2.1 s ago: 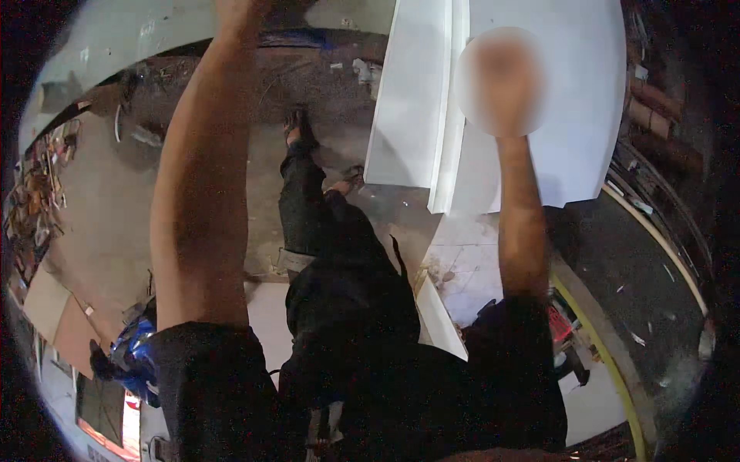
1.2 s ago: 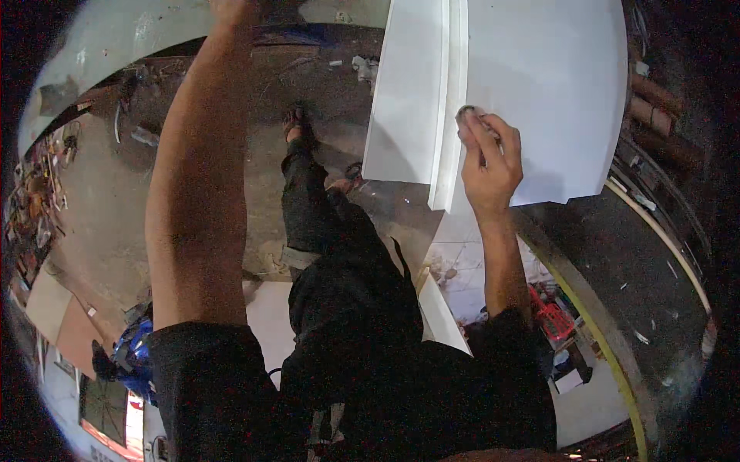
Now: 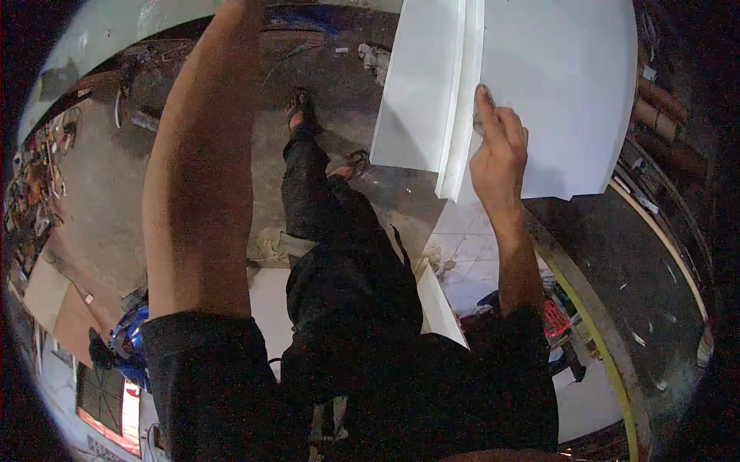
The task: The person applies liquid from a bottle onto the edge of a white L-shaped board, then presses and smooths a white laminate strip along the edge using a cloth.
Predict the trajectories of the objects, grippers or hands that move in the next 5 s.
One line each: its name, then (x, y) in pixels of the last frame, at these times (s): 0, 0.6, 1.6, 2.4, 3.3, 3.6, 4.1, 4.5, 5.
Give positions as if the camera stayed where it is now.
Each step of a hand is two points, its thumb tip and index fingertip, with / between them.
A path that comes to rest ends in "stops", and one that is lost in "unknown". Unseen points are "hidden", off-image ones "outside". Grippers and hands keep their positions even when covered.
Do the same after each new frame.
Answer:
small grey cloth: (482, 102) (481, 106) (489, 66) hidden hidden (482, 56) (483, 63) (486, 38) (490, 6)
right hand: (490, 124)/(479, 82) (487, 130)/(479, 90) (496, 97)/(488, 52) (485, 90)/(483, 72) (475, 102)/(461, 74) (491, 87)/(479, 56) (489, 77)/(478, 58) (496, 61)/(482, 35) (500, 35)/(483, 9)

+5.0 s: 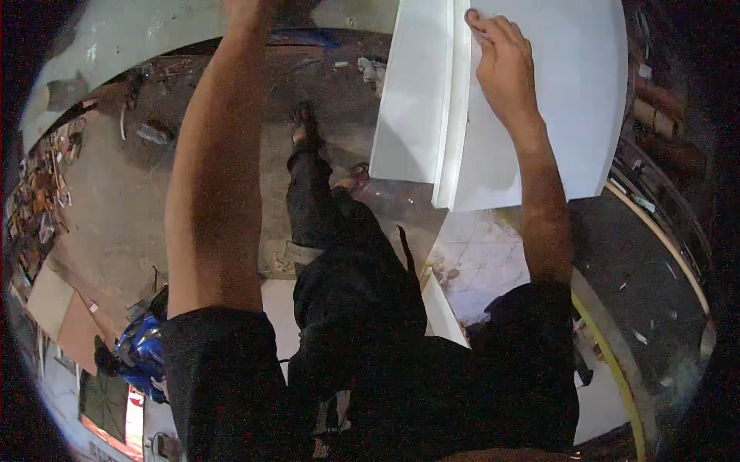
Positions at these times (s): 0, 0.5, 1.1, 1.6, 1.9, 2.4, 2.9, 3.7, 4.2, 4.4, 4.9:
small grey cloth: (473, 18) (460, 178) (460, 172) (465, 143) (466, 140) (471, 127) (465, 130) (457, 104) (467, 104) (461, 161) (465, 181)
right hand: (484, 46)/(466, 22) (464, 194)/(455, 175) (458, 181)/(452, 168) (459, 162)/(456, 151) (461, 155)/(458, 145) (465, 146)/(461, 140) (468, 142)/(466, 129) (456, 120)/(452, 105) (461, 132)/(454, 120) (456, 169)/(450, 158) (455, 193)/(451, 183)

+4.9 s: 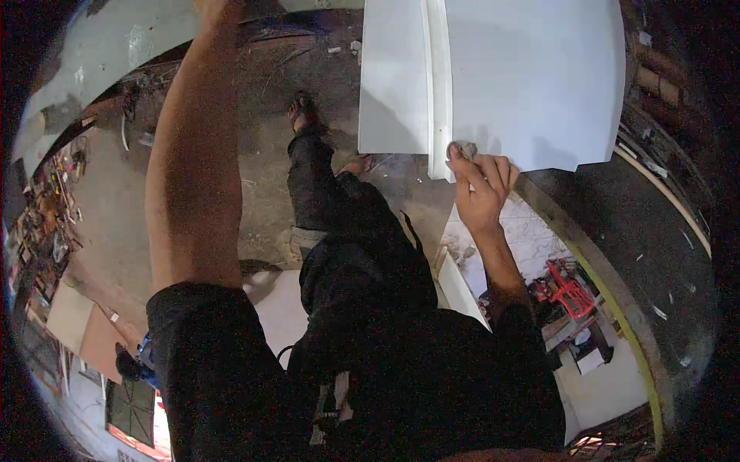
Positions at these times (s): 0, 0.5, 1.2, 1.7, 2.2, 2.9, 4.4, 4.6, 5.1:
small grey cloth: (464, 150) (461, 146) (463, 139) (467, 81) (463, 100) (459, 96) (466, 142) (460, 123) (459, 127)
right hand: (455, 163)/(449, 154) (452, 152)/(448, 151) (453, 147)/(448, 137) (454, 101)/(450, 94) (451, 109)/(447, 101) (453, 108)/(449, 96) (470, 138)/(471, 134) (463, 119)/(468, 122) (459, 122)/(457, 123)

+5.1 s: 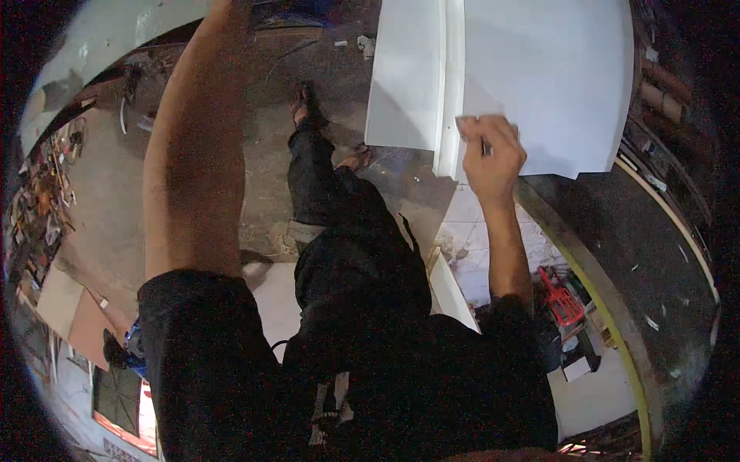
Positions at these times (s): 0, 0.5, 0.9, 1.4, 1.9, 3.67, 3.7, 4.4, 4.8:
small grey cloth: (467, 126) (467, 110) (470, 92) (477, 42) hidden (485, 105) (484, 120) (461, 134) (459, 135)
right hand: (467, 121)/(466, 122) (470, 106)/(466, 106) (470, 88)/(468, 87) (473, 47)/(471, 47) (469, 70)/(466, 69) (491, 80)/(497, 80) (488, 99)/(494, 98) (460, 138)/(458, 134) (458, 131)/(457, 130)

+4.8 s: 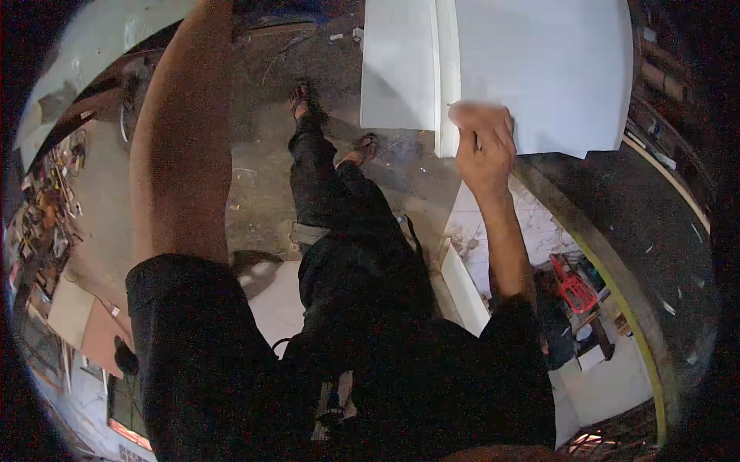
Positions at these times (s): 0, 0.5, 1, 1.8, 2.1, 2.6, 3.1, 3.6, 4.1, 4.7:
small grey cloth: (460, 113) (460, 92) hidden hidden hidden (459, 128) (446, 122) (444, 118) (448, 95) (445, 101)
right hand: (459, 110)/(458, 109) (459, 100)/(458, 97) (454, 98)/(455, 98) (452, 105)/(454, 103) (469, 47)/(469, 39) (476, 105)/(482, 94) (461, 117)/(465, 104) (458, 111)/(456, 108) (459, 98)/(458, 97) (455, 93)/(451, 88)

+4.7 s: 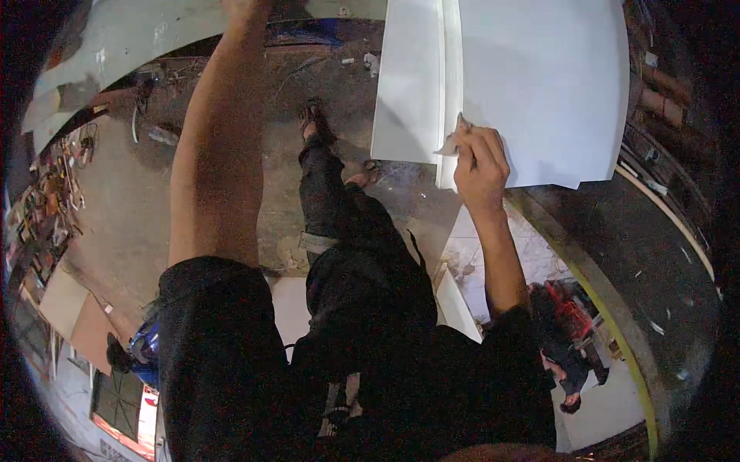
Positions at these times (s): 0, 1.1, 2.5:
small grey cloth: (453, 139) (490, 160) (489, 182)
right hand: (463, 132)/(459, 127) (497, 151)/(500, 152) (478, 191)/(482, 189)

